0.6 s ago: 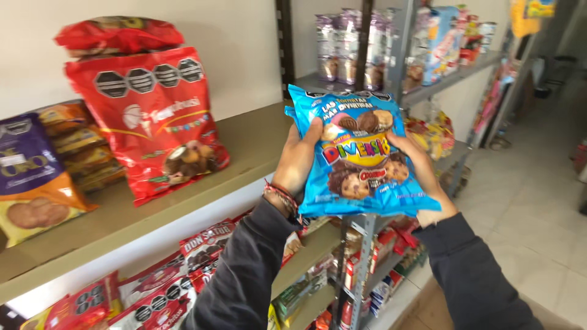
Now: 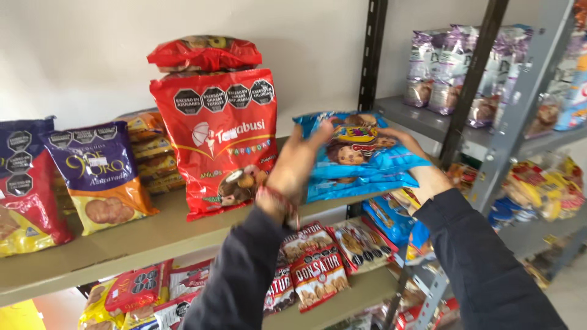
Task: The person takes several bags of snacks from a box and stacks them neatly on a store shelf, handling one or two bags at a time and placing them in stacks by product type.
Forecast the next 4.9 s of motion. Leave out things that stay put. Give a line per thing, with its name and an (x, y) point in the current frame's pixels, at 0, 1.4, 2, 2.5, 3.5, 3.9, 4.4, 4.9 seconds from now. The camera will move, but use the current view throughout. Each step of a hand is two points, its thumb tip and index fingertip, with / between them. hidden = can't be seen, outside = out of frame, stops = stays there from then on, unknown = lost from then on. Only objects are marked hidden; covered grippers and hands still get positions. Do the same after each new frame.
blue Diversión cookie bags: (353, 152) (311, 135) (317, 139) stops
left hand: (337, 131)/(305, 126) (354, 190)/(325, 193) (352, 193)/(325, 188) (446, 291)/(441, 278) outside outside outside outside
right hand: (369, 139)/(368, 127) (327, 124)/(325, 124) (383, 131)/(380, 137) (444, 266)/(424, 249) outside outside outside outside

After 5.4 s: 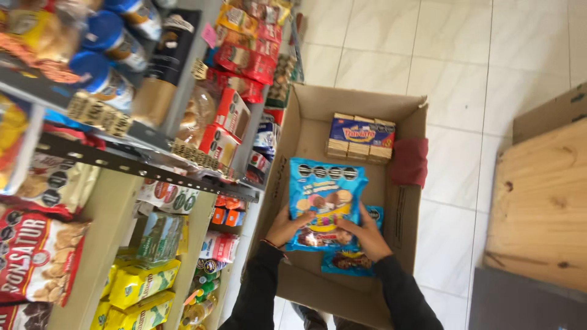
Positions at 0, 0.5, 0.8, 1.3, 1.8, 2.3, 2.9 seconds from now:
blue Diversión cookie bags: (324, 205) (342, 185) (314, 210) (131, 275) hidden hidden hidden
left hand: (319, 217)/(309, 205) (341, 205)/(328, 172) (306, 210)/(295, 185) outside unknown
right hand: (332, 224)/(349, 198) (352, 178)/(342, 191) (319, 202)/(325, 190) (122, 229)/(172, 185) unknown

